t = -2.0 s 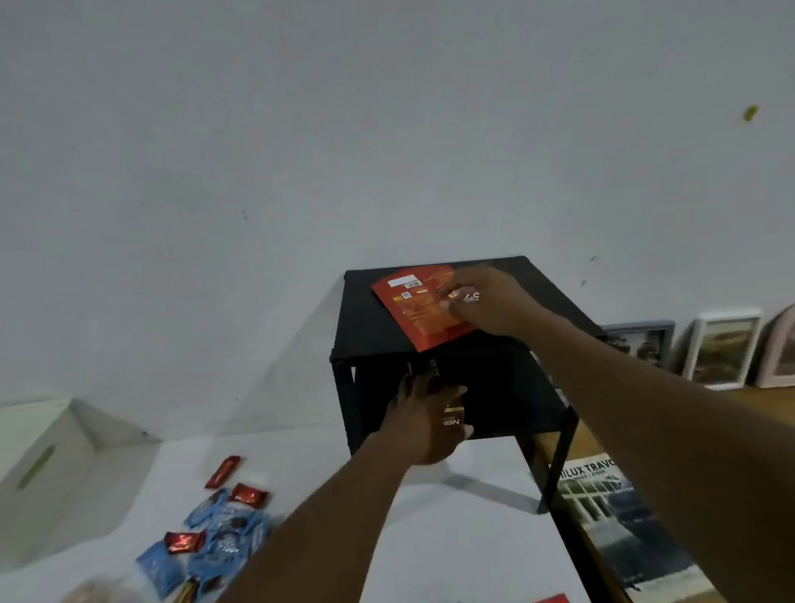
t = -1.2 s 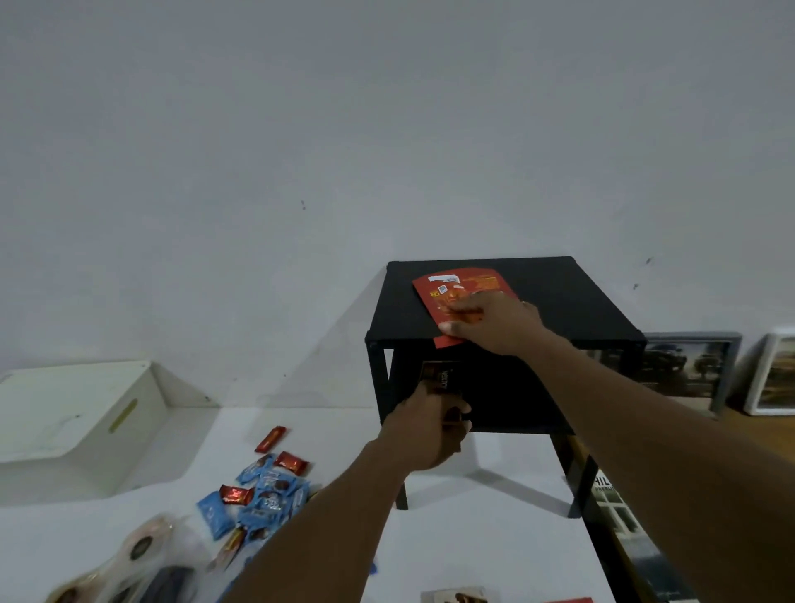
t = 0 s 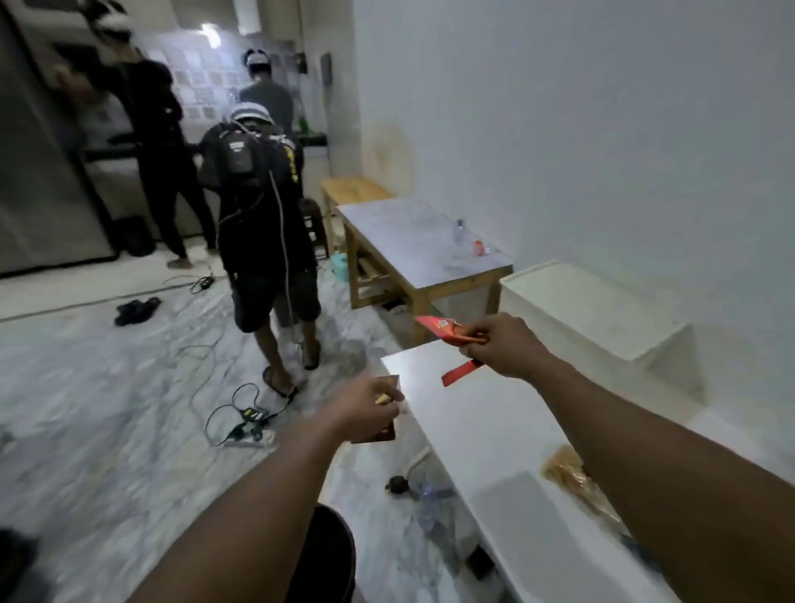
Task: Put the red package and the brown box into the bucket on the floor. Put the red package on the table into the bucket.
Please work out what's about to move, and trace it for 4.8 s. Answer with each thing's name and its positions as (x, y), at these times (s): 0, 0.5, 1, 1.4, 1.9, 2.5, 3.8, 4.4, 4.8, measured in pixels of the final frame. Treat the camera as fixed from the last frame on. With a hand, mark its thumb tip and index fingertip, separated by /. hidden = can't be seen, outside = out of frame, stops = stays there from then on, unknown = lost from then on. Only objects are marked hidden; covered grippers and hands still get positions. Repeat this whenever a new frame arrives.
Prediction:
red snack pouch: (451, 333) (287, 519) (270, 551) hidden hidden hidden hidden hidden hidden
small brown box: (383, 410) (262, 585) outside (299, 602) stops
red Astor wafer box: outside outside outside outside outside outside outside outside (398, 448)
red snack pouch: outside outside outside outside outside outside outside outside (507, 468)
left hand: (400, 406)/(405, 401) (268, 535)/(273, 532) (274, 571)/(272, 571) (291, 488)/(291, 487) (525, 498)/(525, 493) outside outside outside (437, 515)/(435, 472)
right hand: (459, 353)/(455, 349) (300, 529)/(297, 529) (297, 558)/(301, 561) (308, 489)/(312, 492) (550, 516)/(549, 514) unknown

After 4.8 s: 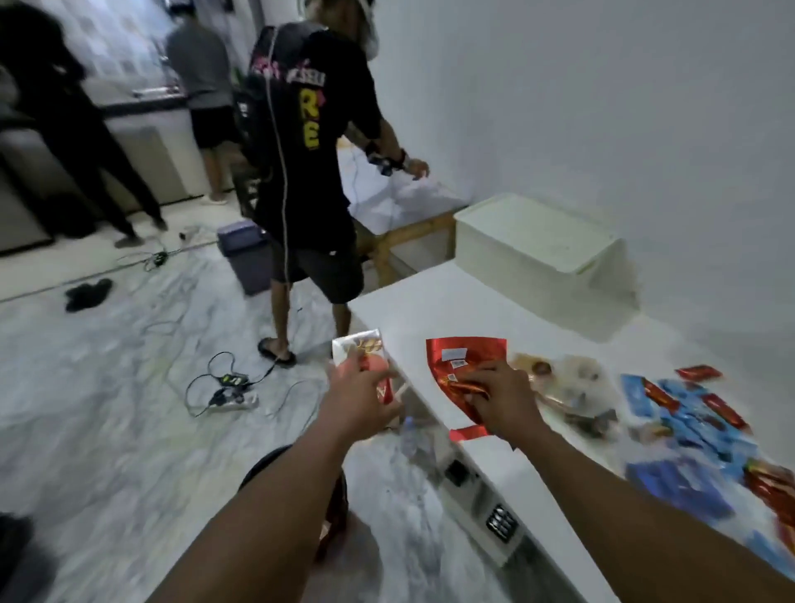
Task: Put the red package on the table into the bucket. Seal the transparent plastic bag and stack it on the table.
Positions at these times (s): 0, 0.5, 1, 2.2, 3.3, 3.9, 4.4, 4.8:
red Astor wafer box: (363, 361) (213, 468) (257, 502) hidden hidden hidden hidden hidden
red snack pouch: (465, 372) (297, 454) (305, 507) hidden hidden hidden hidden hidden
clear bag of brown chips: (534, 370) (534, 370) (534, 370) (534, 370) (522, 390) (514, 391) (536, 367) (601, 313)
left hand: (399, 403)/(396, 373) (247, 472)/(242, 458) (269, 490)/(263, 492) (412, 365)/(411, 353) (553, 360)/(567, 352) (554, 371)/(563, 368) (559, 325)/(562, 324) (617, 259)/(607, 261)
right hand: (469, 402)/(456, 381) (291, 455)/(278, 448) (295, 495)/(290, 491) (431, 367)/(430, 367) (565, 380)/(562, 388) (563, 385)/(569, 396) (582, 348)/(579, 353) (628, 279)/(633, 284)

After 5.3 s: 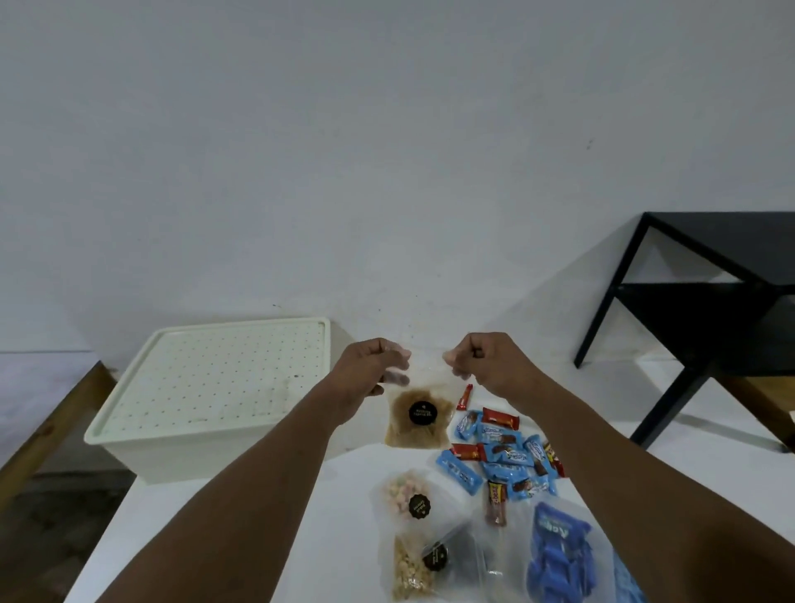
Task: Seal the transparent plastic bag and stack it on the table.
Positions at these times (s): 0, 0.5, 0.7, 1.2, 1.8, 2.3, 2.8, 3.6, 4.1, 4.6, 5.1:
clear bag of brown chips: (420, 409) (421, 398) (416, 405) (425, 387) (432, 375) (437, 388) (431, 387) (428, 395) (425, 369) (409, 357) (409, 352)
left hand: (409, 354)/(405, 360) (420, 346)/(418, 353) (422, 339)/(419, 347) (418, 330)/(410, 340) (408, 327)/(406, 340) (416, 338)/(409, 352) (415, 338)/(401, 356) (421, 345)/(427, 363) (412, 373)/(422, 377) (399, 354)/(404, 348) (399, 350)/(399, 339)
right hand: (444, 354)/(453, 365) (445, 346)/(448, 358) (443, 338)/(441, 353) (437, 335)/(436, 343) (450, 327)/(447, 327) (458, 322)/(445, 336) (448, 322)/(448, 330) (445, 330)/(441, 321) (443, 330)/(446, 329) (425, 338)/(430, 335) (424, 334)/(428, 322)

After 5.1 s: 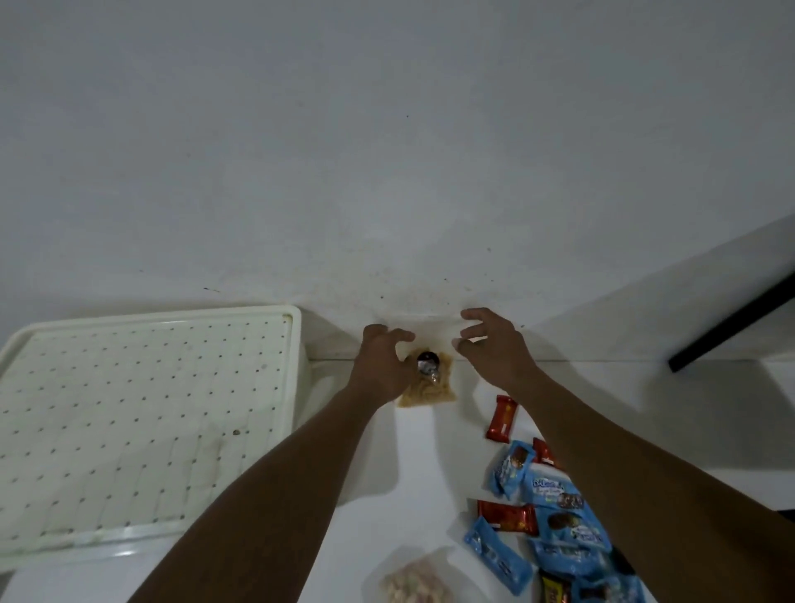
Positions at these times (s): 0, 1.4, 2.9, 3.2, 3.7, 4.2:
clear bag of brown chips: (426, 370) (427, 419) hidden hidden hidden hidden
clear bag of pink snacks: (417, 584) (417, 584) (448, 493) (462, 494) (448, 490) (445, 480)
left hand: (410, 361)/(410, 339) outside (442, 561)/outside (429, 554)/(415, 553) (415, 526)/(413, 564) (389, 534)/(406, 527)
right hand: (452, 341)/(459, 317) outside (536, 571)/(539, 570) (560, 562)/(571, 602) (524, 563)/(504, 571) (520, 550)/(501, 539)

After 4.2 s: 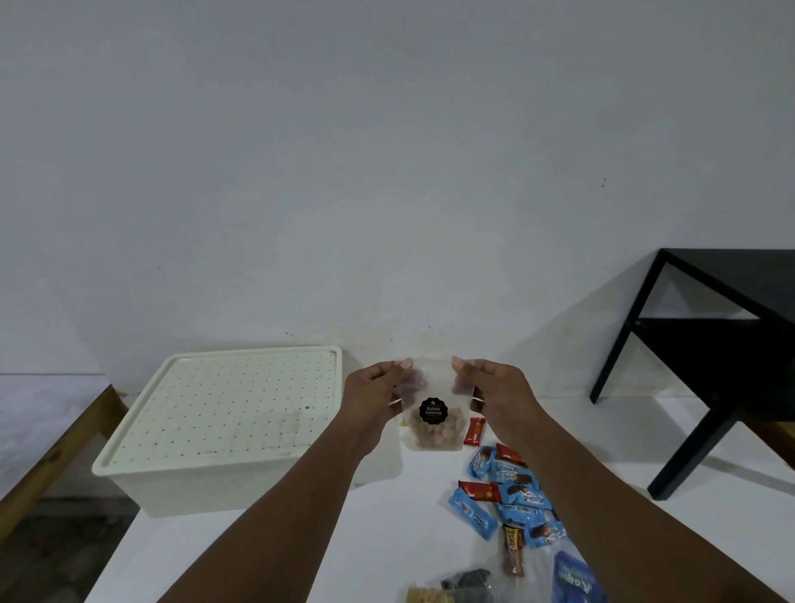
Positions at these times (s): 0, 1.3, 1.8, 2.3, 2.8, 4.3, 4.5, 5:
clear bag of pink snacks: (434, 409) (436, 418) (428, 412) (436, 413) (436, 421) (435, 424) (437, 423) (421, 424)
left hand: (412, 364)/(417, 372) (422, 371)/(424, 381) (409, 365)/(410, 372) (414, 368)/(416, 378) (422, 376)/(424, 388) (419, 389)/(421, 401) (420, 401)/(411, 410) (415, 402)/(412, 407)
right hand: (453, 361)/(450, 374) (442, 370)/(440, 374) (456, 364)/(455, 376) (460, 363)/(459, 376) (440, 373)/(439, 379) (450, 394)/(448, 376) (451, 400)/(449, 381) (429, 399)/(437, 397)

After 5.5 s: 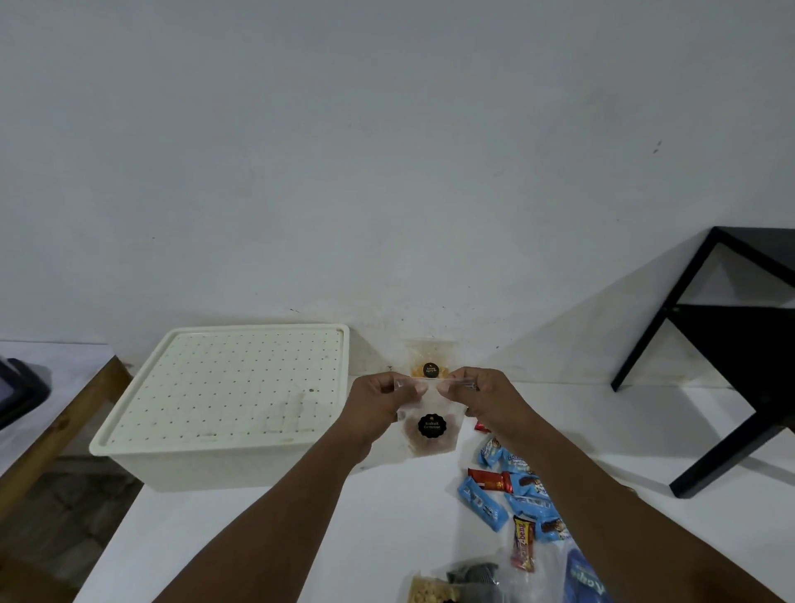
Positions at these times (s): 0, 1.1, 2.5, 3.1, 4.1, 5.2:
clear bag of pink snacks: (431, 423) (430, 385) (433, 406) (433, 406) hidden hidden
clear bag of yellow snacks: (435, 591) hidden outside (466, 544) (445, 460) (451, 448)
left hand: (426, 387)/(422, 391) (407, 386)/(414, 376) outside (461, 505)/(453, 509) (433, 398)/(432, 408) (441, 390)/(444, 398)
right hand: (441, 384)/(442, 390) (455, 383)/(442, 380) outside (473, 495)/(478, 497) (481, 406)/(488, 425) (471, 387)/(470, 405)

